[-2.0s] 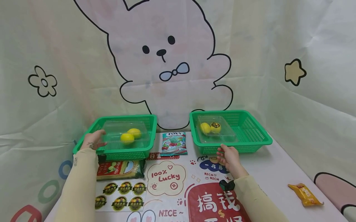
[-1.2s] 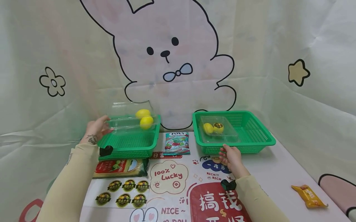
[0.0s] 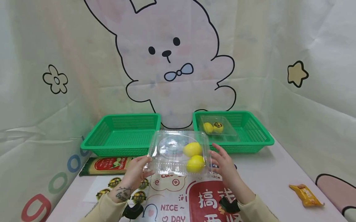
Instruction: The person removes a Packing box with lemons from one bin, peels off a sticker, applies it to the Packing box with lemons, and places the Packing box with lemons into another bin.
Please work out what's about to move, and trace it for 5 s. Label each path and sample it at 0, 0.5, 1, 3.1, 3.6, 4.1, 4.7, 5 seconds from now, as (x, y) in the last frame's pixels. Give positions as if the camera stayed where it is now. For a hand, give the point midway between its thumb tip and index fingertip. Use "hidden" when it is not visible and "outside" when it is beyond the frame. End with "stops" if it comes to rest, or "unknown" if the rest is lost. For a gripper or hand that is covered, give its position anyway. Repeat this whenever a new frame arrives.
clear plastic box with two lemons: (180, 154) (180, 170) (181, 170) (182, 166) stops
white sticker sheet: (106, 190) (106, 190) (106, 190) (119, 189) (115, 191) (114, 187) (133, 169) (150, 172)
round black and gold sticker: (102, 194) (102, 194) (102, 194) (102, 194) (100, 198) (99, 196) (122, 191) (136, 189)
left hand: (153, 159) (157, 178) (158, 175) (101, 189) (99, 188) (93, 185) (129, 160) (151, 166)
right hand: (214, 149) (210, 166) (209, 166) (221, 169) (221, 169) (223, 169) (202, 172) (173, 188)

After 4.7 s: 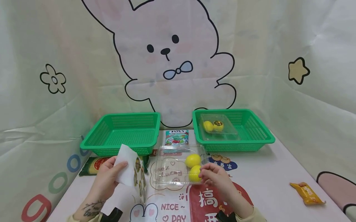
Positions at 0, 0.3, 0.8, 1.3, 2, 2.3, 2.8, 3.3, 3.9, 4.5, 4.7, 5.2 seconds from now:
white sticker sheet: (131, 171) (148, 173) (150, 176) (122, 174) (111, 188) stops
round black and gold sticker: (123, 191) (137, 189) (165, 183) (175, 174) (180, 172) (182, 170) (176, 169) (172, 164) (178, 156) (180, 158) stops
left hand: (129, 160) (151, 166) (153, 169) (103, 161) (81, 187) (105, 172) (170, 174) (169, 161) (174, 160) (185, 171) stops
right hand: (202, 172) (173, 188) (169, 187) (181, 178) (186, 176) (187, 173) (181, 175) (179, 168) (185, 161) (187, 161) (187, 161) (178, 163)

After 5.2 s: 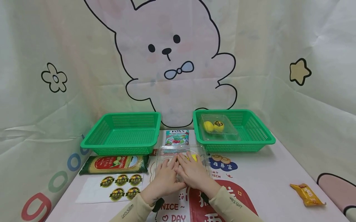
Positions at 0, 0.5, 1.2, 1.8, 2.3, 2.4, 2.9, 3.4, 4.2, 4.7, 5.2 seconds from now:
clear plastic box with two lemons: (182, 165) (182, 165) (182, 165) (182, 166) (181, 166) (181, 165) (182, 153) (185, 153) (188, 161) (198, 162) (212, 150)
round black and gold sticker: (181, 159) (181, 160) (181, 159) (181, 159) (180, 160) (179, 159) (183, 144) (184, 144) (185, 152) (196, 153) (211, 142)
left hand: (187, 171) (183, 172) (166, 162) (159, 170) (155, 168) (154, 166) (160, 163) (177, 166) (173, 169) (182, 168) (196, 153)
right hand: (178, 163) (183, 165) (205, 156) (211, 162) (208, 163) (208, 163) (209, 158) (206, 161) (223, 160) (222, 165) (236, 156)

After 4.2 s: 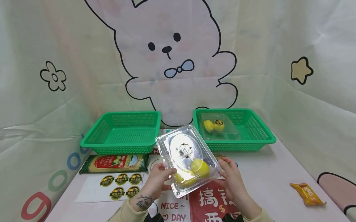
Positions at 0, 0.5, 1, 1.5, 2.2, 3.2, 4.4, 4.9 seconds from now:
clear plastic box with two lemons: (188, 160) (198, 161) (212, 149) (234, 133) (249, 125) (252, 118) (247, 121) hidden
round black and gold sticker: (185, 151) (196, 152) (211, 142) (234, 125) (249, 115) (250, 110) (248, 113) hidden
left hand: (173, 168) (182, 167) (196, 153) (209, 143) (221, 137) (220, 138) (218, 136) (215, 132)
right hand: (223, 159) (223, 164) (237, 155) (258, 140) (275, 129) (275, 114) (260, 115) unknown

